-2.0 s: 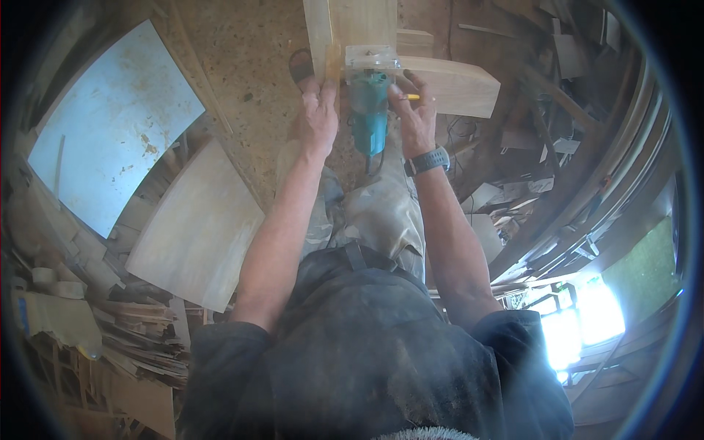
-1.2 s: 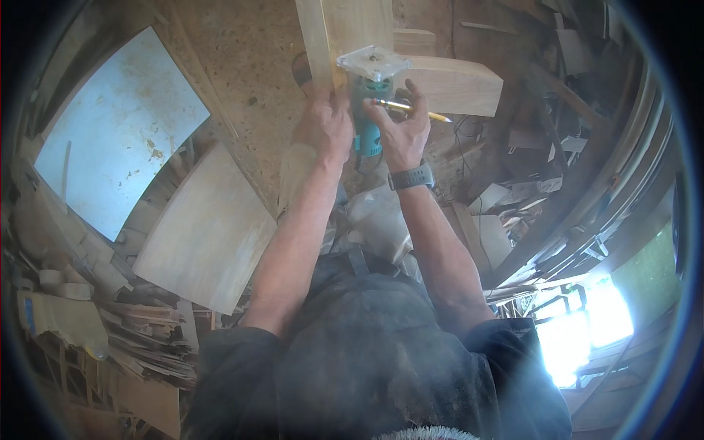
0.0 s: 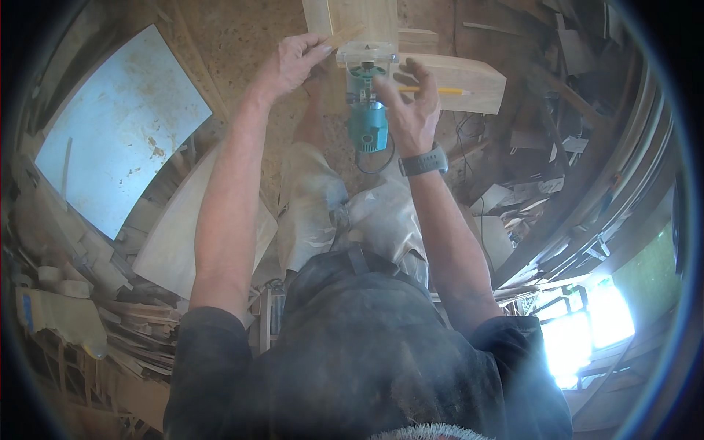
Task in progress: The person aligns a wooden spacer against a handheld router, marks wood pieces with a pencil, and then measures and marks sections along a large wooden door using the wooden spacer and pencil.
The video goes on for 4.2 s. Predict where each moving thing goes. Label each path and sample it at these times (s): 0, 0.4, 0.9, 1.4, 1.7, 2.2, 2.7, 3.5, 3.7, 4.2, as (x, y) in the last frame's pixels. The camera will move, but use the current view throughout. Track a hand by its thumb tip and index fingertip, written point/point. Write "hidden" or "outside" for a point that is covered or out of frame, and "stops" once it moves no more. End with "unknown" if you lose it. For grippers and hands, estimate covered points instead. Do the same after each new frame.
yellow pencil: (431, 90) (438, 33) (458, 60) (401, 15) (399, 12) (401, 9) (424, 12) (395, 8) (383, 8) (418, 24)
small wooden spacer strip: (343, 37) (353, 34) (365, 33) (352, 32) (355, 32) (356, 32) (364, 35) (365, 35) (357, 36) (362, 39)
left hand: (331, 47)/(335, 48) (334, 43)/(339, 42) (346, 45)/(348, 43) (339, 44)/(337, 43) (337, 44)/(337, 41) (336, 43)/(336, 41) (342, 39)/(344, 34) (350, 36)/(348, 35) stops
right hand: (380, 77)/(410, 62) (387, 37)/(392, 36) (439, 36)/(434, 31) (386, 42)/(381, 43) (382, 42)/(373, 44) (379, 37)/(376, 37) (386, 30)/(388, 30) (382, 41)/(390, 38) (371, 40)/(383, 40) (385, 24)/(390, 24)

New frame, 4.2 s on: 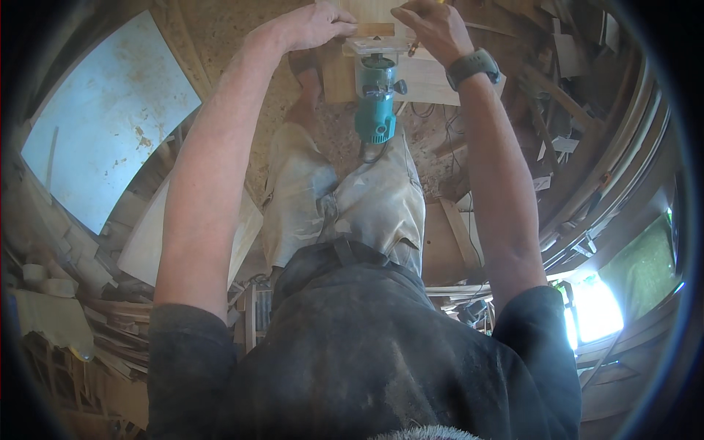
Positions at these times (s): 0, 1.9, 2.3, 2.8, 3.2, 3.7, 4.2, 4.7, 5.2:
yellow pencil: (430, 20) (408, 8) (428, 16) (472, 24) (481, 18) (456, 23) (464, 25) (463, 27) (455, 24)
small wooden spacer strip: (372, 30) (354, 31) (354, 32) (352, 32) (353, 32) (350, 32) (354, 31) (356, 31) (359, 29)
left hand: (357, 28)/(355, 29) (335, 32)/(333, 31) (334, 33)/(333, 34) (332, 32)/(334, 33) (334, 33)/(333, 34) (334, 32)/(335, 34) (334, 32)/(334, 35) stops
right hand: (398, 17)/(400, 17) (380, 25)/(376, 22) (400, 15)/(393, 6) (479, 23)/outside (475, 10)/(455, 8) (467, 9)/(434, 1) (471, 12)/(440, 4) stops

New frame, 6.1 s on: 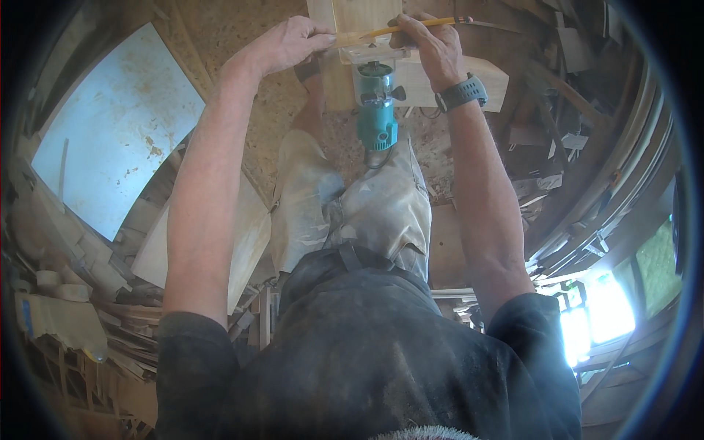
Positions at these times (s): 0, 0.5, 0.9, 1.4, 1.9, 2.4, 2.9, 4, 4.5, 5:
yellow pencil: (416, 26) (409, 29) (405, 28) (413, 26) (404, 27) (401, 27) (423, 22) (423, 26) (437, 26) (435, 31)
small wooden spacer strip: (351, 38) (351, 39) (351, 40) (351, 40) (349, 39) (341, 40) (348, 30) (372, 35) (378, 38) (378, 37)
left hand: (331, 42)/(330, 44) (332, 41)/(331, 44) (332, 41)/(330, 44) (331, 41)/(331, 43) (333, 44)/(333, 43) (336, 50)/(330, 43) (336, 39)/(331, 32) (362, 37)/(357, 30) (359, 38)/(357, 29) (356, 37)/(356, 29)
right hand: (401, 18)/(393, 23) (398, 19)/(385, 26) (397, 18)/(383, 26) (404, 18)/(391, 24) (389, 21)/(379, 25) (387, 20)/(377, 27) (406, 14)/(397, 8) (394, 27)/(399, 15) (417, 15)/(414, 13) (423, 14)/(410, 18)

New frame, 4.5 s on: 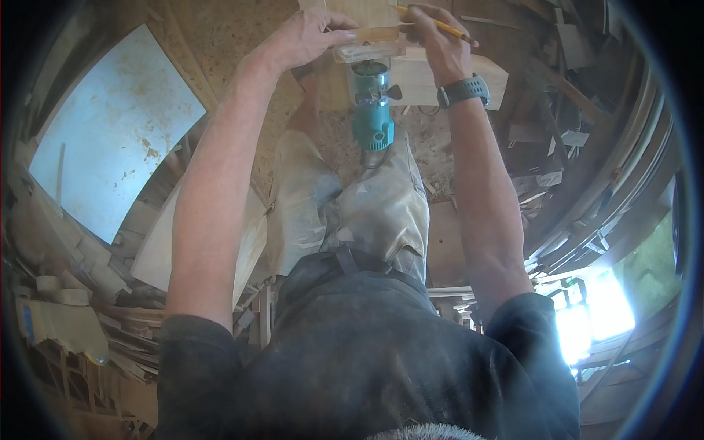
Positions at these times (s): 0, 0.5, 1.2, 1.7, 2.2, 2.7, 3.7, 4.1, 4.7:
yellow pencil: (436, 23) (433, 28) (446, 24) (425, 17) (436, 28) (425, 20) (410, 20) (412, 19) (470, 42)
right hand: (415, 12)/(412, 9) (420, 11)/(407, 15) (424, 2)/(410, 6) (399, 6)/(395, 2) (411, 4)/(399, 3) outside/(385, 22) (384, 8)/(378, 24) (381, 6)/(377, 24) (454, 17)/(436, 18)

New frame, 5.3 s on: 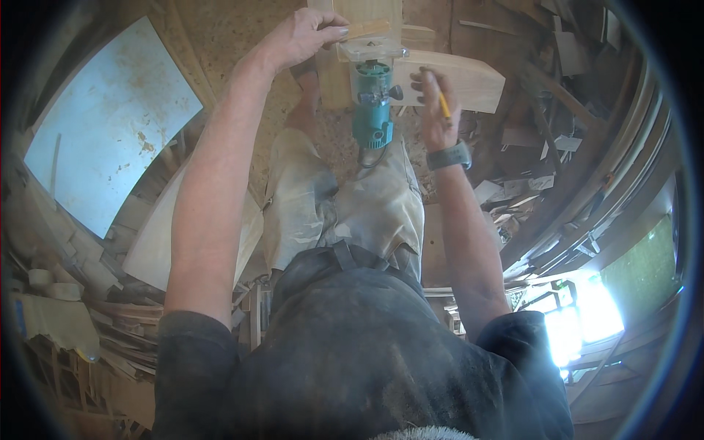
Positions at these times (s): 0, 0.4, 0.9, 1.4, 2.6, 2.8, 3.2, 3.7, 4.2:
teal handheld router: (373, 98) (374, 98) (375, 98) (374, 98) (375, 97) (375, 97) (362, 84) (378, 86) (476, 96)
yellow pencil: (442, 101) (412, 123) (409, 123) (411, 123) (428, 139) (430, 142) (376, 117) (397, 125) (477, 128)
small wooden spacer strip: (366, 29) (352, 29) (343, 39) (346, 38) (354, 30) (356, 42) (313, 49) (313, 66) (376, 69)
left hand: (346, 32)/(345, 30) (330, 36)/(332, 33) (322, 44)/(321, 39) (328, 39)/(325, 33) (330, 38)/(328, 31) (332, 54)/(329, 48) (304, 67)/(303, 61) (308, 82)/(307, 73) (361, 77)/(353, 68)
right hand: (428, 74)/(423, 70) (382, 109)/(409, 93) (373, 118)/(408, 94) (375, 118)/(409, 95) (410, 115)/(419, 105) (407, 122)/(425, 109) (345, 117)/(384, 89) (369, 118)/(398, 89) (453, 109)/(482, 101)

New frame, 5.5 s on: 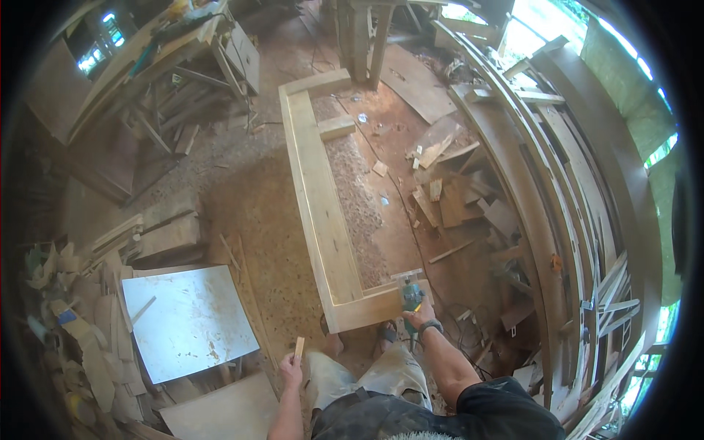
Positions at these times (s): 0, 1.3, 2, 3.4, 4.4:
teal handheld router: (411, 298) (352, 278) (359, 283) hidden hidden
yellow pencil: (418, 308) (359, 290) (386, 301) (257, 90) (316, 129)
small wooden spacer strip: (299, 350) (247, 365) (239, 323) (249, 84) (328, 119)
left hand: (298, 355)/(297, 354) (243, 369)/(244, 369) (232, 328)/(233, 331) (236, 79)/(241, 80) outside
right hand: (402, 312)/(422, 293) (341, 291)/(362, 276) (367, 292)/(384, 289) (245, 90)/(249, 93) (314, 123)/(318, 128)

